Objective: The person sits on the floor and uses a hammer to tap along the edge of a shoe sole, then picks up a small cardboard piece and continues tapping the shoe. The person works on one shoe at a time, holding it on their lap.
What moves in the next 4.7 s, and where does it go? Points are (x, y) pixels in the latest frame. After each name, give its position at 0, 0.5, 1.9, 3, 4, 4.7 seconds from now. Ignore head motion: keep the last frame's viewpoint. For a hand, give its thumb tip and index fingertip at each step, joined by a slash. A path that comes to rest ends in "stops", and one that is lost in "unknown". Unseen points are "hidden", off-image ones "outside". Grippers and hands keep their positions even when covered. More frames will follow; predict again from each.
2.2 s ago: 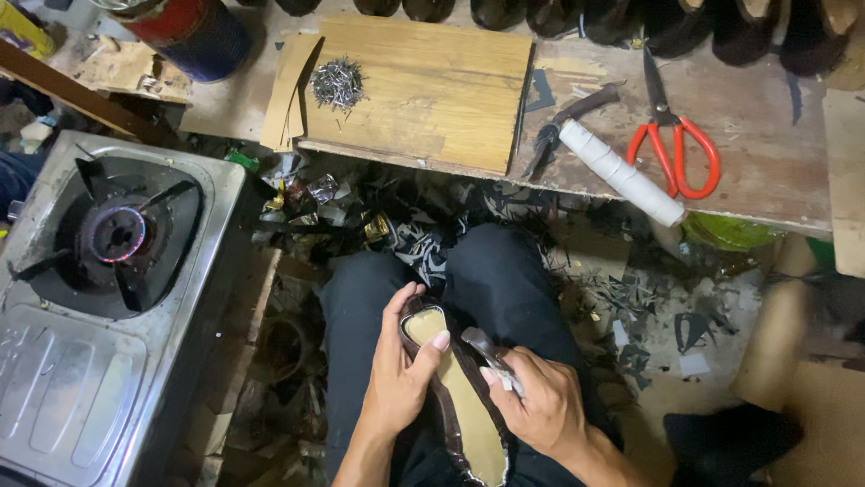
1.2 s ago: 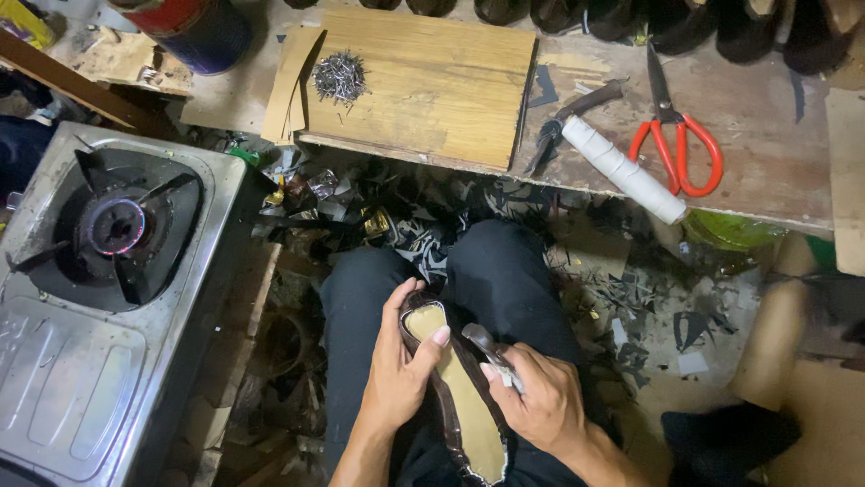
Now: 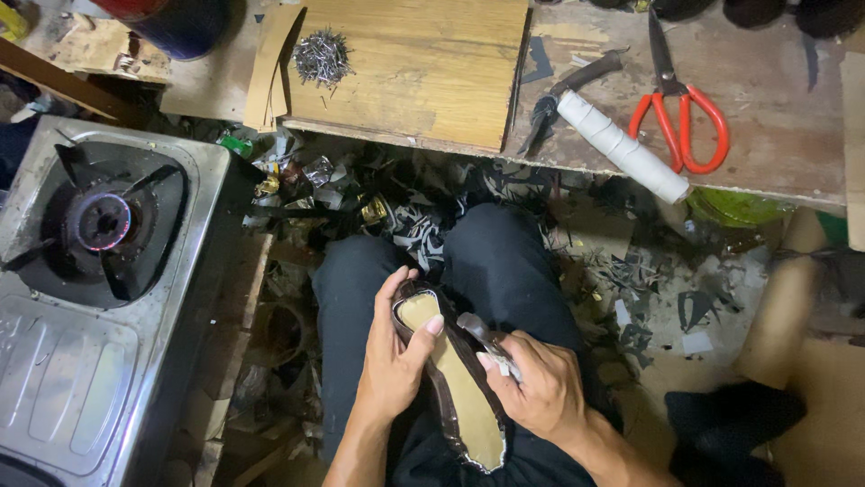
dark brown shoe on a last with tan insole: (453, 375) (451, 374) (501, 389) (251, 362) (70, 244) (504, 385)
metal lasting pliers with white-wrapped handles: (489, 348) (488, 347) (537, 312) (556, 301) (542, 310) (537, 301)
left hand: (437, 321)/(409, 271) (435, 322)/(408, 272) (470, 443)/(470, 303) (238, 435)/(263, 318) (128, 301)/outside (492, 417)/(466, 320)
right hand: (485, 355)/(492, 342) (484, 355)/(490, 341) (530, 324)/(526, 308) (539, 303)/(540, 285) (525, 309)/(533, 291) (525, 303)/(529, 294)

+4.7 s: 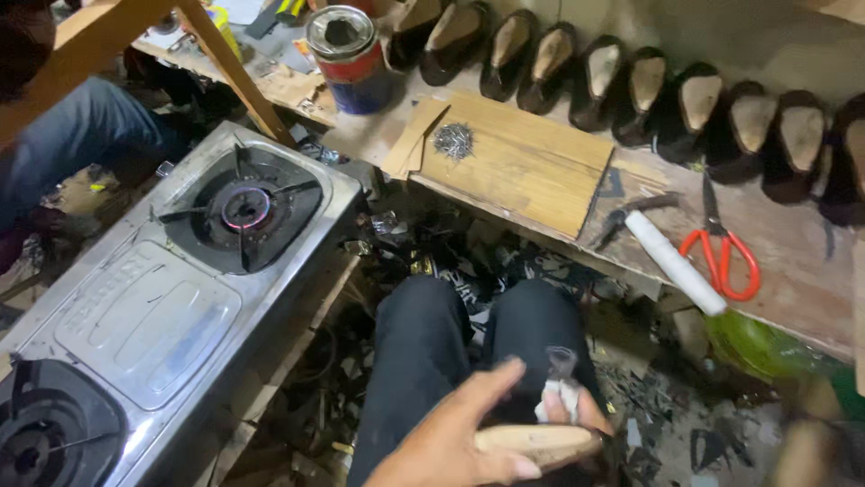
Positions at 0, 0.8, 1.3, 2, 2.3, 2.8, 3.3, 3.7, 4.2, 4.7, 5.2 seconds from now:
dark brown shoe on a last with tan insole: (534, 444) (545, 387) (513, 413) (544, 409) (531, 407) (543, 402) (562, 414) (542, 408) (504, 425) (499, 432) (514, 435)
metal lasting pliers with white-wrapped handles: (560, 390) (567, 395) (586, 446) (597, 437) (556, 433) (588, 438) (601, 424) (587, 419) (589, 446) (571, 452) (582, 434)
left hand: (518, 471)/(508, 375) (545, 414)/(565, 348) (528, 410)/(513, 336) (547, 427)/(543, 349) (535, 415)/(534, 346) (547, 421)/(545, 343) (558, 436)/(560, 349) (544, 416)/(543, 340) (517, 396)/(508, 329) (510, 405)/(505, 328) (530, 402)/(507, 329)
right hand: (549, 388)/(553, 382) (552, 398)/(556, 376) (586, 470)/(565, 454) (583, 459)/(565, 431) (546, 447)/(547, 400) (609, 471)/(569, 408) (623, 463)/(590, 400) (594, 450)/(569, 393) (593, 466)/(566, 435) (567, 469)/(544, 436) (572, 454)/(570, 432)

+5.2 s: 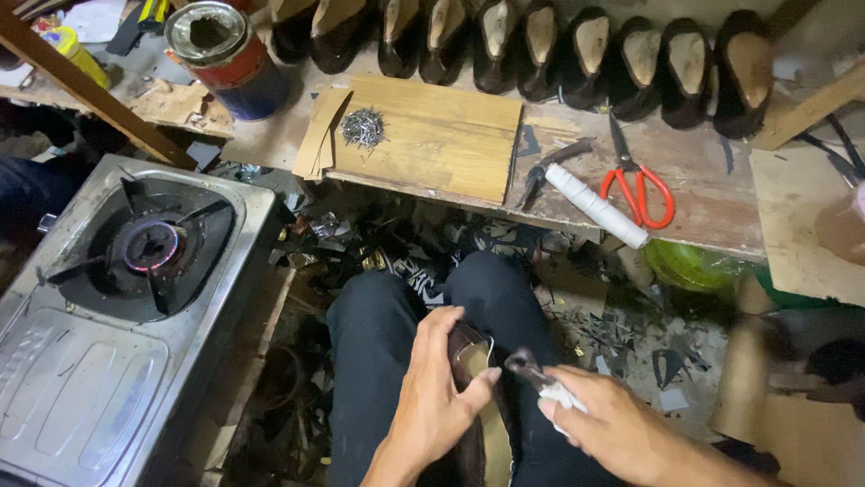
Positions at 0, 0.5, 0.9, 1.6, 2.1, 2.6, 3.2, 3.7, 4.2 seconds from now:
dark brown shoe on a last with tan insole: (484, 409) (491, 410) (509, 390) (505, 386) (510, 386) (504, 389) (482, 405) (497, 402) (488, 404)
metal lasting pliers with white-wrapped handles: (550, 388) (551, 378) (553, 347) (538, 346) (535, 353) (536, 348) (545, 387) (526, 355) (531, 374)
left hand: (493, 373)/(457, 308) (504, 385)/(467, 312) (519, 403)/(495, 322) (515, 401)/(489, 324) (516, 415)/(484, 328) (516, 410)/(484, 331) (495, 383)/(452, 303) (509, 379)/(488, 299) (484, 348)/(479, 307)
right hand: (544, 409)/(540, 389) (537, 393)/(528, 362) (522, 386)/(536, 327) (514, 380)/(521, 320) (516, 387)/(516, 322) (518, 389)/(517, 327) (549, 403)/(531, 365) (574, 380)/(527, 338) (546, 394)/(517, 340)

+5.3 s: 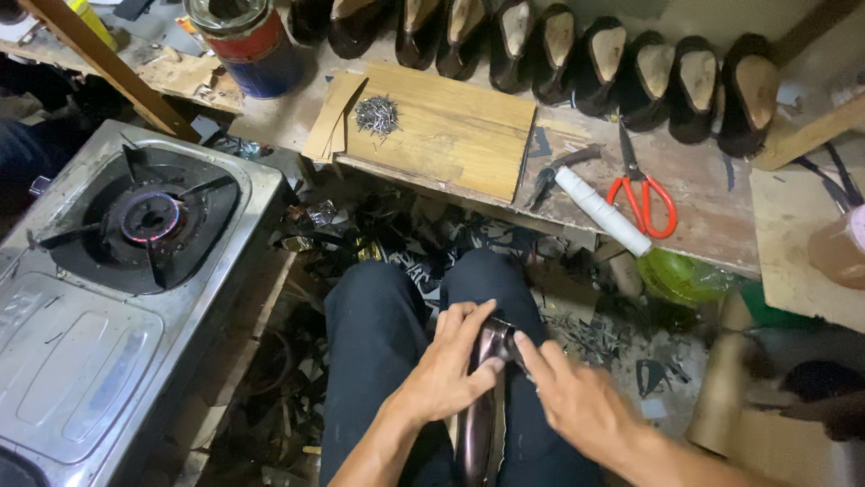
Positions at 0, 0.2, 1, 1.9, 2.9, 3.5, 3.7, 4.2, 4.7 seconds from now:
dark brown shoe on a last with tan insole: (481, 406) (477, 405) (487, 417) (494, 422) (460, 400) (458, 401) (443, 396) (425, 354) (422, 340)
metal lasting pliers with white-wrapped handles: (520, 363) (516, 375) (527, 371) (527, 393) (524, 384) (477, 386) (470, 387) (479, 389) (436, 370)
left hand: (494, 367)/(487, 306) (485, 343)/(482, 304) (495, 345)/(492, 315) (493, 361)/(493, 338) (427, 317)/(449, 324) (429, 319)/(448, 322) (402, 324)/(425, 321) (428, 374)/(415, 336) (406, 360)/(391, 319)
right hand: (545, 386)/(520, 330) (521, 391)/(511, 336) (532, 393)/(518, 342) (523, 410)/(521, 392) (511, 401)/(508, 388) (482, 404)/(496, 399) (465, 397)/(471, 392) (484, 400)/(462, 379) (443, 380)/(439, 339)

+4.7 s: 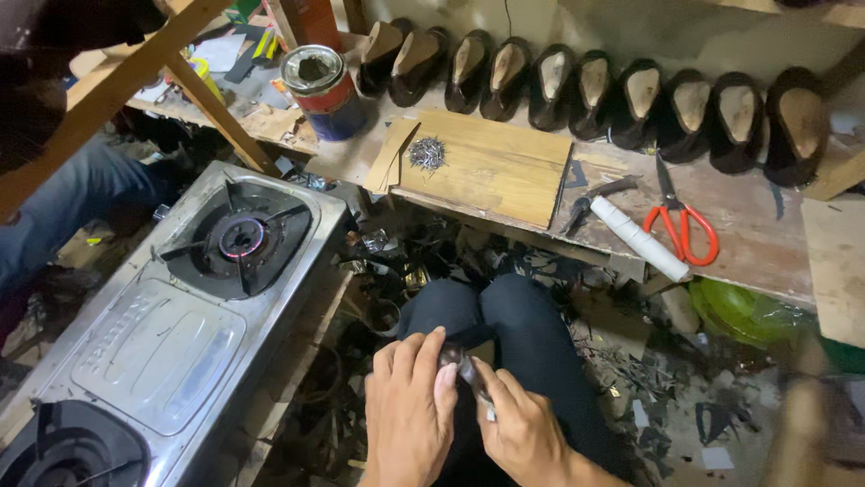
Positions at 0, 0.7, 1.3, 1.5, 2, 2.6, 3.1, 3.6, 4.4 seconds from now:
dark brown shoe on a last with tan insole: (462, 354) (461, 363) (457, 365) (455, 369) (445, 369) (453, 366) (484, 346) (496, 341) (501, 346)
metal lasting pliers with white-wrapped handles: (476, 387) (475, 417) (470, 421) (482, 443) (473, 428) (464, 430) hidden hidden hidden
hammer with white-wrapped handle: (623, 227) (623, 227) (623, 227) (623, 227) (623, 227) (623, 227) (623, 227) (623, 227) (530, 374)
left hand: (447, 371)/(435, 333) (439, 384)/(439, 350) (433, 394)/(434, 359) (431, 403)/(432, 366) (428, 411)/(431, 370) (428, 409)/(437, 369) (401, 351)/(416, 331) (457, 381)/(438, 330) (461, 384)/(434, 329)
right hand: (482, 398)/(478, 356) (477, 437)/(467, 392) (472, 435)/(459, 402) (484, 458)/(469, 475) (478, 446)/(452, 408) (464, 446)/(449, 406) (557, 478)/(555, 463) (585, 359)/(578, 325) (511, 387)/(513, 356)

